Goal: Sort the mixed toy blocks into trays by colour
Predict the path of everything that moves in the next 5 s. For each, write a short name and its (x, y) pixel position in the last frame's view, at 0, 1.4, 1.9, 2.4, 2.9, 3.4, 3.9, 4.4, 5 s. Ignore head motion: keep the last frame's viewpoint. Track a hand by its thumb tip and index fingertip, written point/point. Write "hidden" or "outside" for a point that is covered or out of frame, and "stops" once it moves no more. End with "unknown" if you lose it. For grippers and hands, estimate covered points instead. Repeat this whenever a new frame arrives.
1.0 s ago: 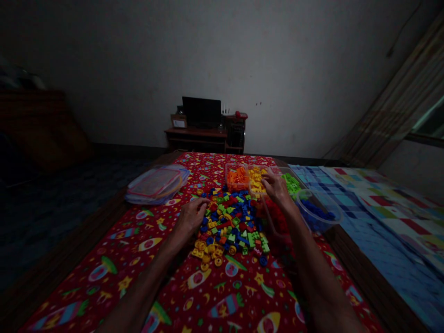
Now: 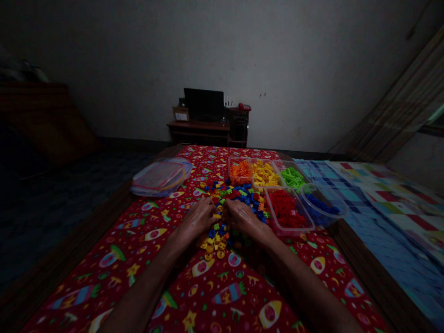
pile of mixed toy blocks: (226, 218) (226, 218) (226, 218) (226, 218) (226, 218) (230, 216) (230, 211) (235, 214) (235, 214)
left hand: (217, 217)/(215, 216) (210, 205)/(211, 200) (211, 212)/(207, 214) (220, 204)/(217, 211) (207, 201)/(205, 201) (199, 253)/(197, 215) (220, 218)/(221, 202) (229, 198)/(232, 193) (230, 212)/(230, 210)
right hand: (229, 219)/(225, 213) (229, 209)/(227, 210) (223, 213)/(221, 212) (223, 216)/(218, 209) (255, 176)/(255, 169) (217, 271)/(202, 259) (236, 213)/(232, 209) (249, 206)/(242, 196) (241, 205)/(237, 196)

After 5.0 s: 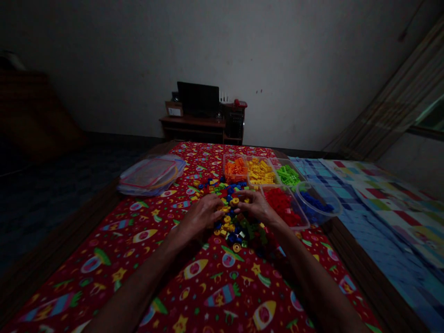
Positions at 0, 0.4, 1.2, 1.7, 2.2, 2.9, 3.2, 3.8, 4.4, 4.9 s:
left hand: (224, 211)/(224, 209) (229, 208)/(231, 198) (214, 208)/(216, 208) (216, 212)/(213, 212) (222, 216)/(223, 216) (224, 211)/(225, 206) (224, 211)/(226, 206) (222, 210)/(225, 205) (229, 208)/(231, 201) (226, 210)/(232, 192)
right hand: (235, 204)/(231, 195) (229, 210)/(227, 206) (241, 194)/(239, 199) (241, 206)/(237, 202) (239, 221)/(239, 221) (241, 206)/(235, 203) (244, 209)/(241, 213) (238, 226)/(227, 223) (232, 208)/(236, 201) (232, 197)/(224, 202)

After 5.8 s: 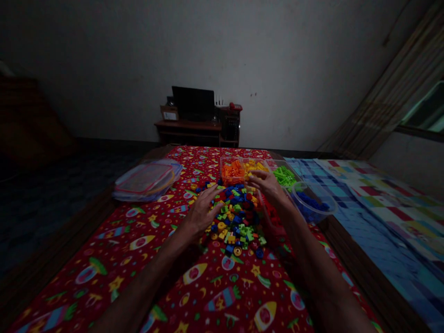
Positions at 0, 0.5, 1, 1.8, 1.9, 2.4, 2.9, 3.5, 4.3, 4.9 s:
handful of yellow blocks: hidden hidden hidden hidden hidden hidden (215, 211) (224, 207) hidden hidden
left hand: (223, 203)/(224, 189) (221, 217)/(223, 211) (217, 226)/(219, 227) (222, 229)/(224, 229) (222, 229)/(224, 229) (218, 220)/(220, 221) (217, 213)/(218, 216) (223, 210)/(227, 200) (226, 217)/(227, 195) (204, 200)/(207, 192)
right hand: (248, 176)/(248, 173) (250, 186)/(244, 187) (231, 224)/(232, 218) (241, 212)/(235, 210) (236, 214)/(230, 208) (238, 215)/(234, 214) (237, 217)/(234, 220) (225, 205)/(221, 207) (227, 214)/(227, 219) (243, 177)/(239, 175)

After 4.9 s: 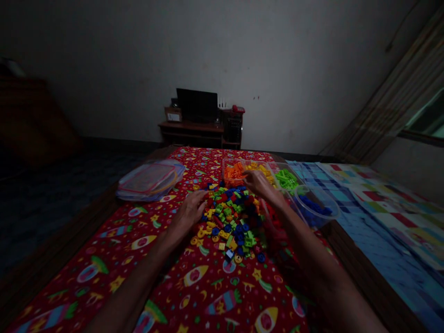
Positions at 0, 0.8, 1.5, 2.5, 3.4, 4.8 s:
left hand: (206, 201)/(210, 193) (221, 206)/(220, 191) (224, 212)/(227, 199) (221, 212)/(225, 207) (217, 209)/(219, 198) (225, 208)/(224, 206)
right hand: (246, 179)/(242, 177) (228, 204)/(224, 201) (235, 206)/(229, 202) (251, 213)/(247, 212) (242, 216)/(238, 210) (236, 216)/(227, 201)

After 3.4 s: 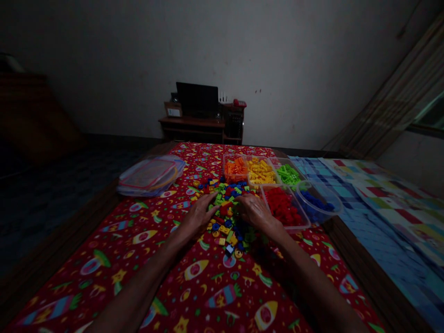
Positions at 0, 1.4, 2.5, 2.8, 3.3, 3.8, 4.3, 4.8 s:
handful of green blocks: hidden (229, 202) (286, 161) hidden hidden hidden hidden hidden
left hand: (217, 205)/(218, 194) (225, 204)/(224, 202) (210, 195)/(214, 195) (205, 199)/(209, 198) (208, 211)/(213, 207) (207, 204)/(213, 200) (209, 207)/(215, 202) (211, 208)/(216, 204)
right hand: (242, 212)/(238, 206) (236, 212)/(227, 197) (283, 158)/(283, 157) (246, 192)/(247, 197) (245, 207)/(240, 205) (255, 186)/(253, 186) (264, 175)/(265, 178) (242, 206)/(244, 204)

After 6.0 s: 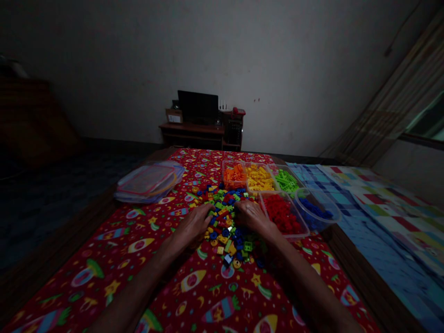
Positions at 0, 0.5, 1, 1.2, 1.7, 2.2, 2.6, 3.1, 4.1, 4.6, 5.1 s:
small blue block: hidden (255, 192) (310, 189) hidden hidden hidden hidden hidden hidden hidden hidden
left hand: (211, 215)/(215, 210) (211, 215)/(215, 210) (212, 215)/(215, 210) (211, 211)/(214, 210) (206, 210)/(209, 205) (197, 209)/(201, 205) (191, 214)/(195, 204) (196, 216)/(199, 209) (197, 228)/(201, 223) (216, 222)/(216, 217) (224, 221)/(227, 210)
right hand: (241, 215)/(237, 213) (256, 198)/(253, 191) (308, 190)/(307, 186) (303, 185)/(301, 182) (239, 220)/(236, 222) (278, 194)/(268, 186) (319, 191)/(314, 185) (292, 187)/(287, 182) (243, 220)/(233, 212) (248, 203)/(243, 192) (281, 192)/(275, 187)

